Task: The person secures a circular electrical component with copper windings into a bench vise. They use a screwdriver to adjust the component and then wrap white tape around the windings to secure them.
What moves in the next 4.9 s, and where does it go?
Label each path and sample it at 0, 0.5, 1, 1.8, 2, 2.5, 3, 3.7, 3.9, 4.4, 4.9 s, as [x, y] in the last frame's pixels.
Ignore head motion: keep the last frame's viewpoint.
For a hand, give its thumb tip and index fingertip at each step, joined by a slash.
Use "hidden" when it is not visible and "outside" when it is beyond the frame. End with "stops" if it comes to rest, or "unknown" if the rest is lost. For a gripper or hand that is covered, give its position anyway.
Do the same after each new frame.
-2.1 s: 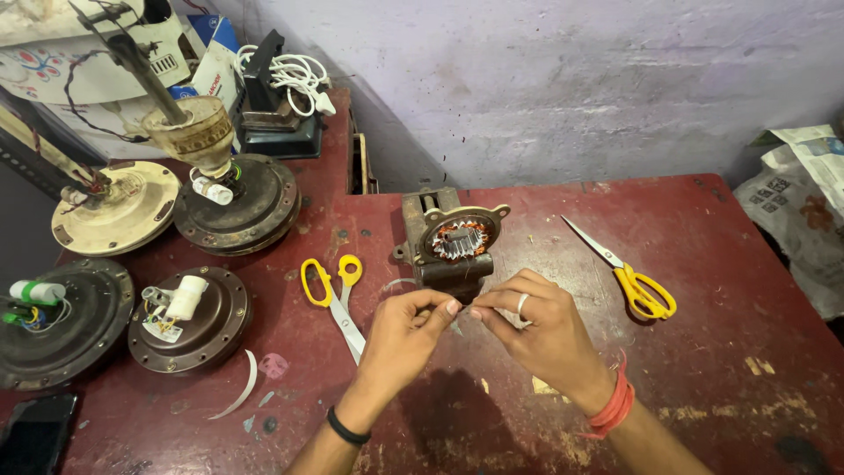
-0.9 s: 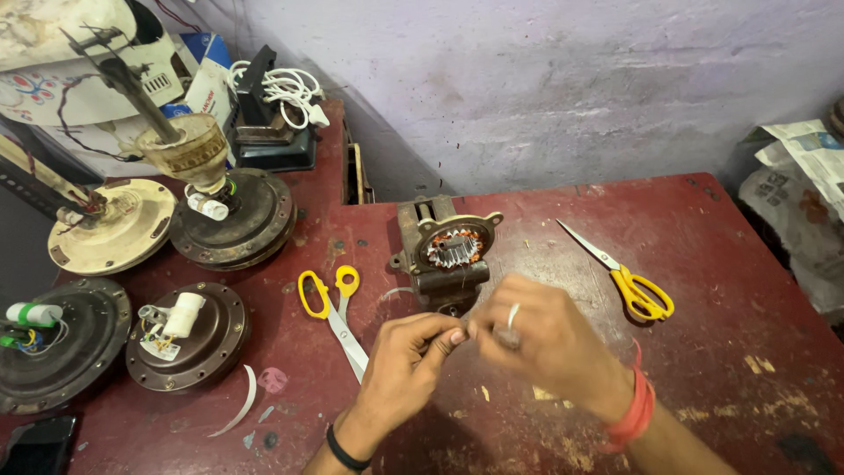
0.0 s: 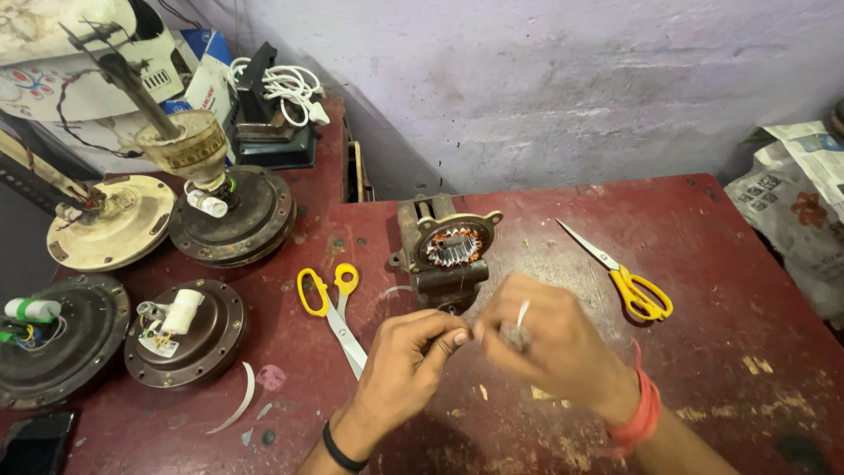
large yellow-handled scissors: [334, 314] [334, 314] [334, 314] [340, 340] [381, 381] [590, 379] [503, 410] [467, 363] [504, 359] [492, 392] [647, 332]
thin piece of copper wire: [471, 330] [474, 330] [454, 313] hidden hidden hidden hidden hidden [440, 289] [451, 318] hidden
left hand: [465, 333]/[464, 330] [466, 334]/[466, 330] [442, 318]/[443, 315] [344, 302]/[351, 297] [354, 303]/[363, 302] [399, 308]/[408, 308] [497, 358]/[507, 366] [432, 303]/[442, 313] [430, 307]/[431, 299] [442, 321]/[440, 314] [400, 317]/[401, 321]
right hand: [481, 335]/[488, 329] [487, 349]/[493, 345] [564, 309]/[544, 293] [373, 396]/[382, 378] [444, 410]/[458, 400] [652, 397]/[653, 378] [529, 300]/[521, 289] [463, 443]/[472, 343] [493, 460]/[505, 337] [477, 455]/[491, 387] [642, 377]/[658, 338]

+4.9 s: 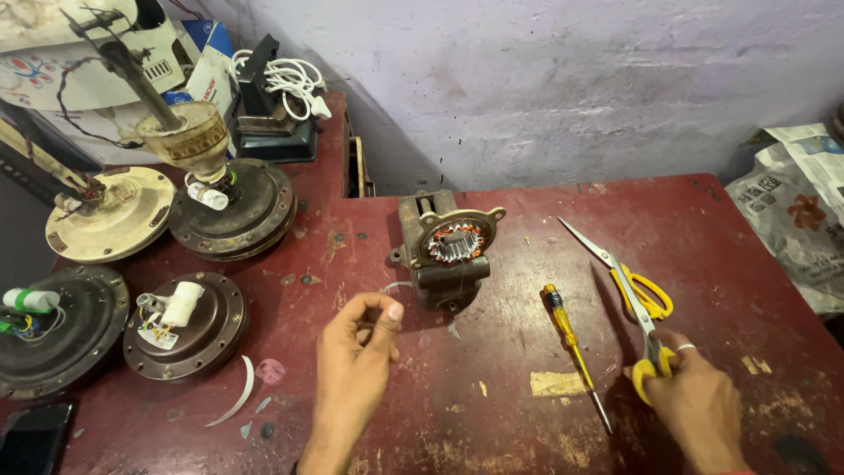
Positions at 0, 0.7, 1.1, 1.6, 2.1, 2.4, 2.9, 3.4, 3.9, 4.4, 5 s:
large yellow-handled scissors: [646, 330] [606, 333] [609, 345] stops
motor housing with copper windings: [448, 251] [448, 251] [448, 251] [448, 251] [448, 251] [448, 251] [448, 251] [448, 251] [433, 260] [439, 244] [432, 236]
thin piece of copper wire: hidden hidden hidden hidden [426, 377] [433, 379] [429, 374] [470, 286] hidden hidden hidden
left hand: [399, 311]/[401, 315] [399, 346]/[400, 354] [427, 368]/[421, 344] [417, 370]/[411, 357] [427, 383]/[417, 373] [430, 380]/[419, 376] [430, 368]/[419, 367] [428, 291]/[399, 232] [436, 266]/[421, 238] [427, 241]/[414, 220] [436, 234]/[422, 194]
right hand: [640, 374]/[656, 336] [607, 374]/[616, 344] [488, 379]/[482, 330] [446, 388]/[433, 350] [449, 395]/[435, 377] [449, 388]/[437, 385] [434, 390]/[432, 392] [476, 297]/[488, 287] [472, 291]/[469, 240] [454, 272]/[449, 230] [445, 261]/[477, 269]

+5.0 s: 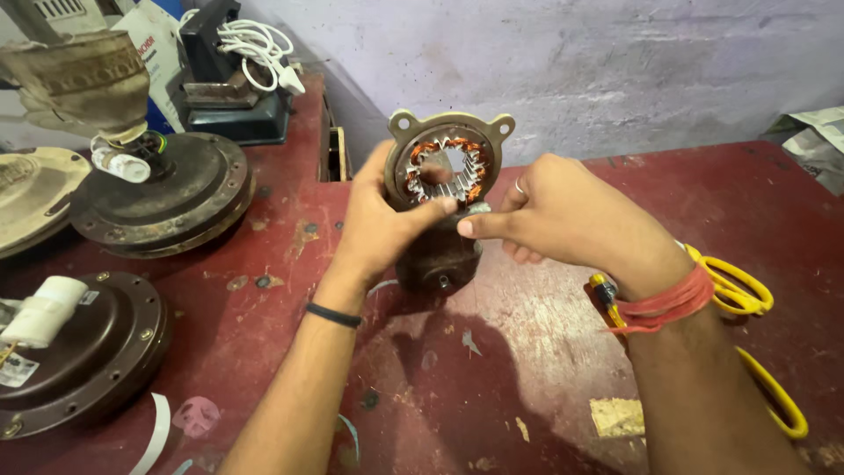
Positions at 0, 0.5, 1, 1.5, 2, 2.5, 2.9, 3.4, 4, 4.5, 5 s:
thin piece of copper wire: hidden hidden hidden hidden hidden hidden hidden hidden hidden [476, 214] [464, 199]
left hand: [450, 198]/[427, 146] [417, 236]/[399, 203] [458, 250]/[478, 217] [433, 188]/[416, 153] [429, 184]/[433, 160] [395, 210]/[430, 148] [395, 202]/[438, 164] [400, 196]/[433, 168] [426, 205]/[444, 171] [447, 213]/[446, 179] [444, 211]/[446, 183]
right hand: [465, 233]/[510, 245] [502, 250]/[514, 247] [506, 216]/[503, 216] [459, 177]/[465, 166] [479, 197]/[481, 184] [465, 170]/[475, 174] [460, 168]/[468, 170] [449, 204]/[458, 186] [453, 222]/[457, 209] [492, 226]/[491, 217] [474, 203]/[471, 203]

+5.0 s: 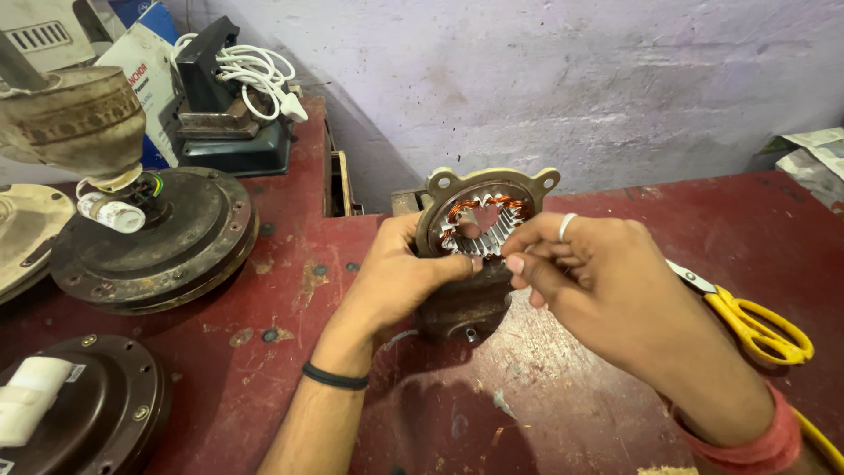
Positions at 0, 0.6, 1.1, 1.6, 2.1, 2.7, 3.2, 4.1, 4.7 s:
thin piece of copper wire: [502, 259] [511, 274] [516, 282] [519, 281] [511, 277] [501, 272] [491, 263] [505, 270] [508, 272]
left hand: [476, 267]/[477, 235] [473, 264]/[473, 234] [486, 274]/[474, 232] [483, 274]/[476, 226] [475, 268]/[475, 231] [492, 272]/[476, 207] [487, 266]/[474, 210] [472, 258]/[474, 232] [470, 262]/[470, 238]
right hand: [515, 265]/[509, 262] [537, 299]/[543, 304] [561, 324]/[585, 339] [587, 345]/[590, 361] [553, 331]/[571, 318] [503, 291]/[528, 288] [500, 267]/[501, 263] [517, 288]/[519, 280] [529, 295]/[528, 295]

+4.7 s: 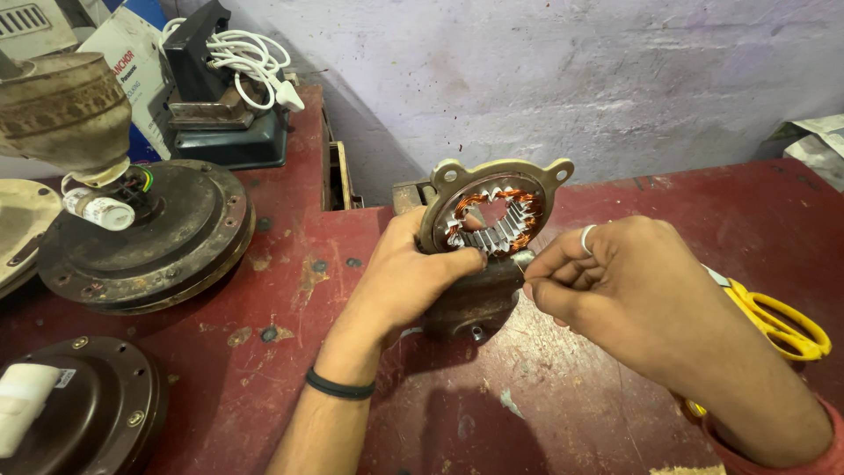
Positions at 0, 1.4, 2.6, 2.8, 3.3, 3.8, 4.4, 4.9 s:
left hand: [478, 258]/[478, 233] [489, 258]/[481, 203] [504, 262]/[480, 221] [496, 261]/[481, 220] [490, 237]/[481, 229] [468, 222]/[483, 212] [443, 241]/[480, 207] [450, 236]/[481, 217]
right hand: [540, 293]/[539, 293] [530, 287]/[535, 285] [554, 345]/[545, 339] [535, 249]/[534, 247] [516, 234]/[523, 224] [505, 255]/[513, 236] [498, 270]/[490, 233] [478, 271]/[482, 252]

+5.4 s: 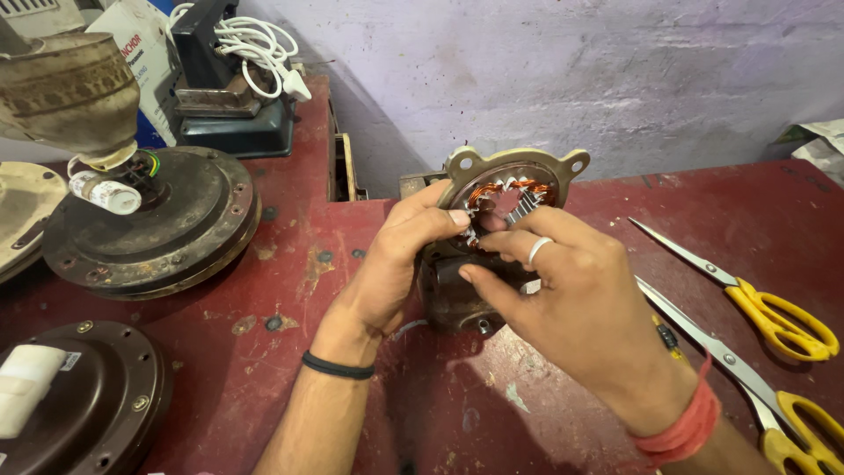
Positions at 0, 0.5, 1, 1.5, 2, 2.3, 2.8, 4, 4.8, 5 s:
thin piece of copper wire: hidden hidden hidden hidden [515, 251] [516, 252] [510, 250] [522, 247] [528, 265] [525, 260]
left hand: [457, 217]/[493, 202] [451, 222]/[491, 202] [454, 235]/[492, 215] [463, 249]/[481, 225] [501, 239]/[494, 223] [500, 237]/[488, 218] [492, 241]/[489, 215] [497, 250]/[484, 221] [495, 254]/[489, 214] [497, 255]/[489, 214]
right hand: [473, 271]/[485, 243] [507, 248]/[509, 231] [499, 252]/[501, 232] [524, 257]/[526, 234] [526, 263]/[523, 254] [530, 269]/[527, 264] [517, 253]/[524, 256] [537, 253]/[537, 243] [560, 297]/[562, 301] [542, 279]/[555, 282]

